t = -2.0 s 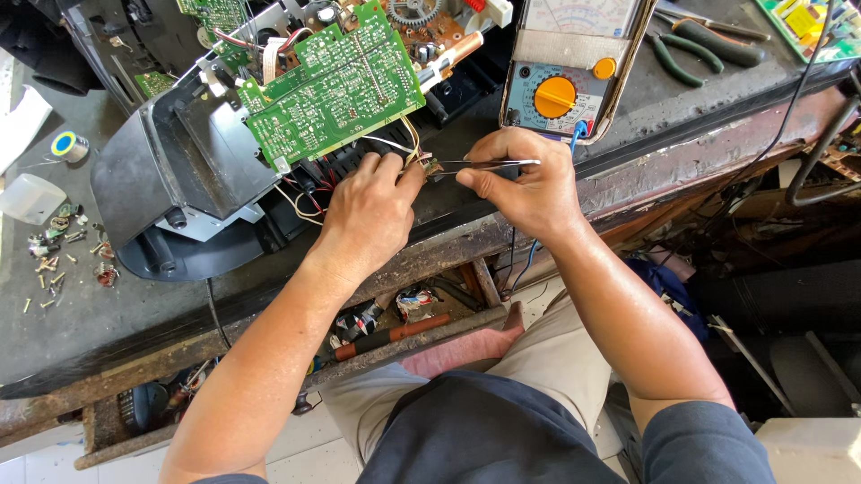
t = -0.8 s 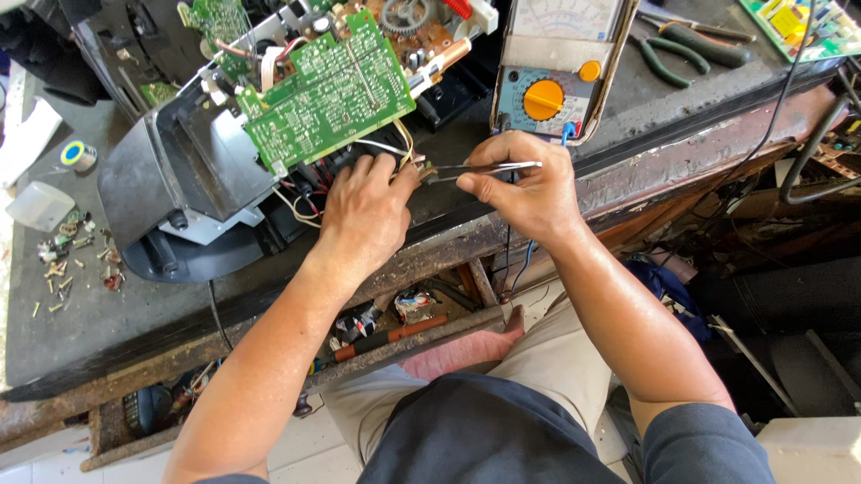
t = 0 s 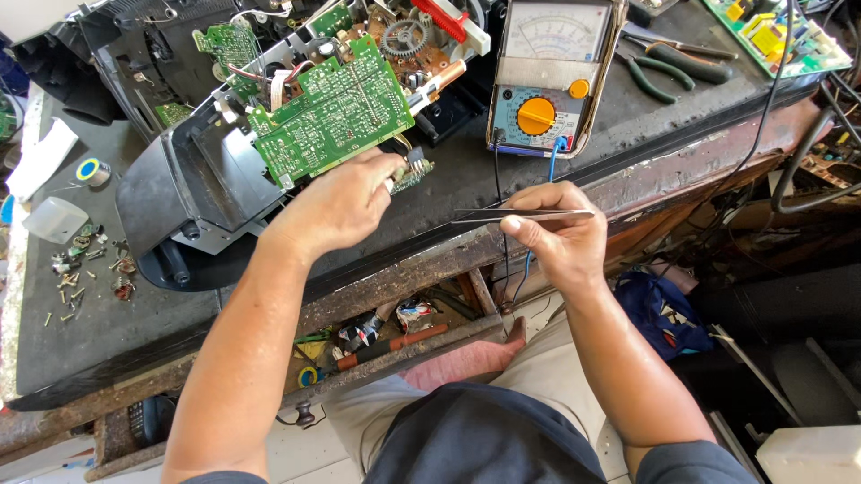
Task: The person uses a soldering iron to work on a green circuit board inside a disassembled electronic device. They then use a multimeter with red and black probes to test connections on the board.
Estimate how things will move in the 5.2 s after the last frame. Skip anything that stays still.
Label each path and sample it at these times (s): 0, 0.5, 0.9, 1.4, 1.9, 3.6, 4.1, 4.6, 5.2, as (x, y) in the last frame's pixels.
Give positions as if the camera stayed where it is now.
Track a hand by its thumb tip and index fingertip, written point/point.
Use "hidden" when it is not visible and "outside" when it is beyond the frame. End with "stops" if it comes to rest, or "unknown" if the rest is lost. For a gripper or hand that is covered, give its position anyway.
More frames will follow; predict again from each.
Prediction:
metal tweezers: (522, 214) (514, 221) (512, 222) (577, 222) hidden (635, 109) stops
small narrow green circuit board: (402, 179) (403, 187) (405, 187) (417, 185) (398, 189) (365, 206) stops
orange-handled soldering iron: hidden hidden hidden outside outside outside outside outside (414, 272)
blue spool of solder wire: (93, 172) (93, 172) (93, 172) (93, 172) (93, 172) hidden (89, 173) (163, 218) (341, 323)
left hand: (385, 187)/(404, 171) (387, 189)/(408, 190) (390, 194)/(409, 189) (398, 214)/(415, 192) (388, 216)/(395, 185) unknown
right hand: (509, 223)/(525, 210) (496, 234)/(511, 220) (495, 234)/(509, 220) (537, 226)/(556, 223) (601, 113)/(611, 104) (678, 164)/(669, 167) outside (822, 40)/(840, 25) (450, 299)/(446, 285)

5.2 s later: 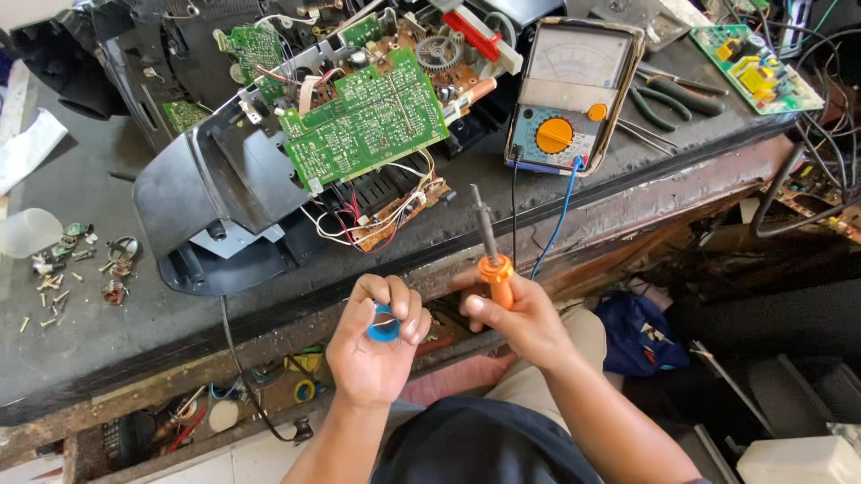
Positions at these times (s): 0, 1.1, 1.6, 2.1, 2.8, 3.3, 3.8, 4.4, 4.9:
small narrow green circuit board: (402, 215) (421, 197) (423, 200) (415, 198) (396, 193) (398, 190) (396, 193) (395, 193) (403, 186)
orange-handled soldering iron: (496, 269) (537, 196) (548, 179) (525, 164) (532, 150) (538, 146) (539, 148) (537, 147) (541, 134)
blue spool of solder wire: (383, 324) hidden (378, 229) (356, 229) (378, 257) (390, 253) (403, 265) (418, 263) (414, 241)
left hand: (374, 310)/(386, 308) (411, 233)/(400, 216) (401, 238)/(396, 214) (383, 224)/(383, 203) (407, 229)/(412, 226) (426, 225)/(420, 227) (428, 248)/(423, 267) (445, 238)/(439, 249) (442, 217)/(438, 227)
right hand: (471, 306)/(464, 293) (480, 235)/(484, 242) (467, 213)/(477, 184) (453, 191)/(458, 179) (461, 179)/(466, 184) (459, 180)/(464, 185) (459, 181)/(464, 188) (458, 180)/(463, 186) (462, 169)/(467, 175)

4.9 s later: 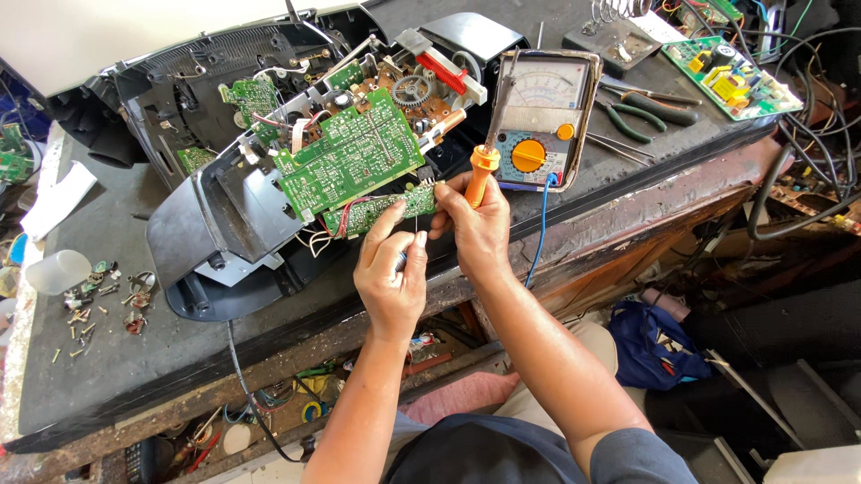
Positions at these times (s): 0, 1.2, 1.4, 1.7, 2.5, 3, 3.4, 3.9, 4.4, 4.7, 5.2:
orange-handled soldering iron: (486, 159) (505, 258) (503, 250) (497, 250) (492, 251) (491, 252) (490, 253) (489, 254) (496, 254) (493, 259) (487, 256)
right hand: (442, 192)/(447, 197) (513, 286)/(524, 270) (510, 275)/(523, 261) (507, 276)/(519, 260) (502, 277)/(514, 260) (500, 278)/(513, 261) (500, 281)/(511, 263) (497, 284)/(510, 264) (505, 283)/(516, 266) (503, 285)/(515, 267) (496, 284)/(509, 266)

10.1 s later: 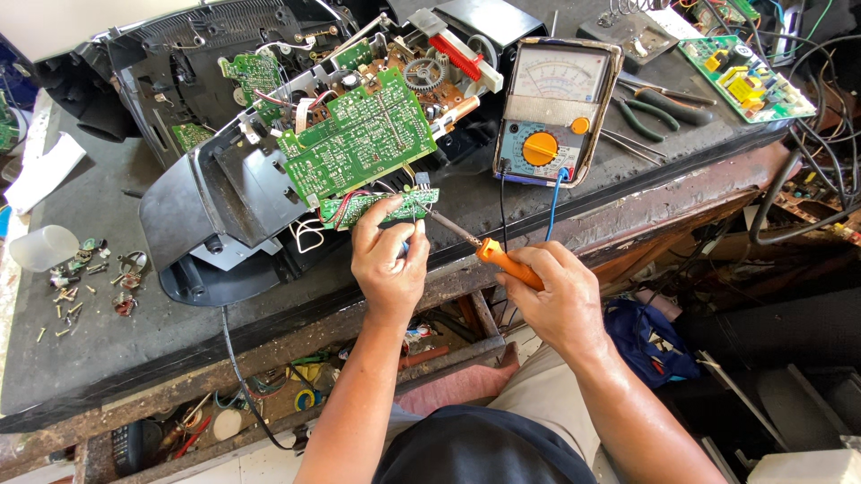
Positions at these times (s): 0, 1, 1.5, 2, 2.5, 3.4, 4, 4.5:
small narrow green circuit board: (379, 207) (380, 207) (380, 208) (380, 207) (380, 208) (386, 219) (394, 231) (393, 229)
orange-handled soldering iron: (488, 250) (491, 249) (491, 252) (490, 251) (492, 253) (493, 192) (497, 186) (500, 180)
blue spool of solder wire: (404, 249) (406, 248) (405, 249) (406, 248) (406, 251) (395, 267) (324, 358) hidden
left hand: (417, 228)/(416, 240) (420, 229)/(418, 240) (419, 229)/(417, 240) (420, 229)/(418, 240) (420, 231)/(418, 242) (424, 246)/(418, 254) (338, 323)/(344, 330) (157, 303)/(116, 293)
right hand: (499, 278)/(511, 260) (500, 277)/(513, 260) (500, 278)/(513, 261) (499, 280)/(512, 261) (500, 281)/(515, 262) (457, 225)/(459, 198) (455, 222)/(458, 206) (453, 222)/(462, 207)

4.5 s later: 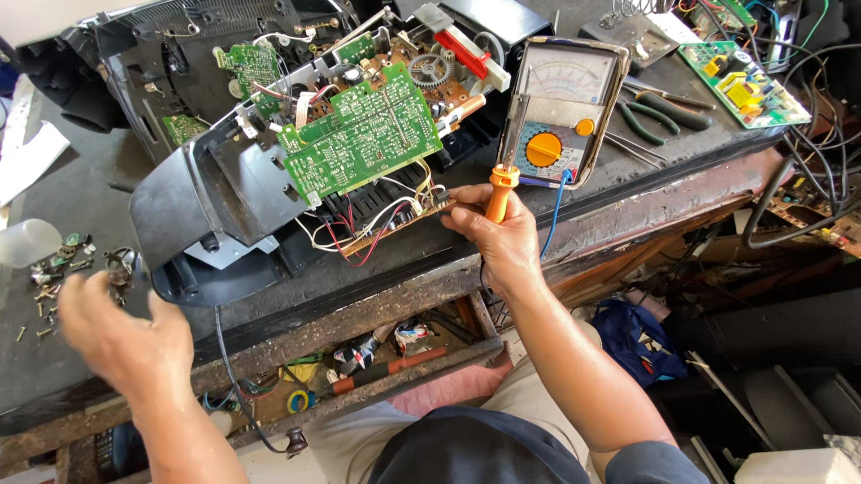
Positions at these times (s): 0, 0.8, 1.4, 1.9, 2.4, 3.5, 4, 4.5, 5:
small narrow green circuit board: (394, 225) (436, 197) (424, 200) (432, 197) stops
orange-handled soldering iron: (504, 176) (513, 175) (497, 270) (505, 264) stops
left hand: (147, 298)/(102, 287) (419, 221)/(427, 204) (415, 214)/(419, 203) (429, 212)/(436, 199) stops
right hand: (455, 218)/(464, 203) (465, 214)/(472, 199) (507, 295)/(505, 285) (513, 292)/(520, 276) (511, 290)/(515, 275) (506, 284)/(508, 273) (507, 282)/(510, 270) stops

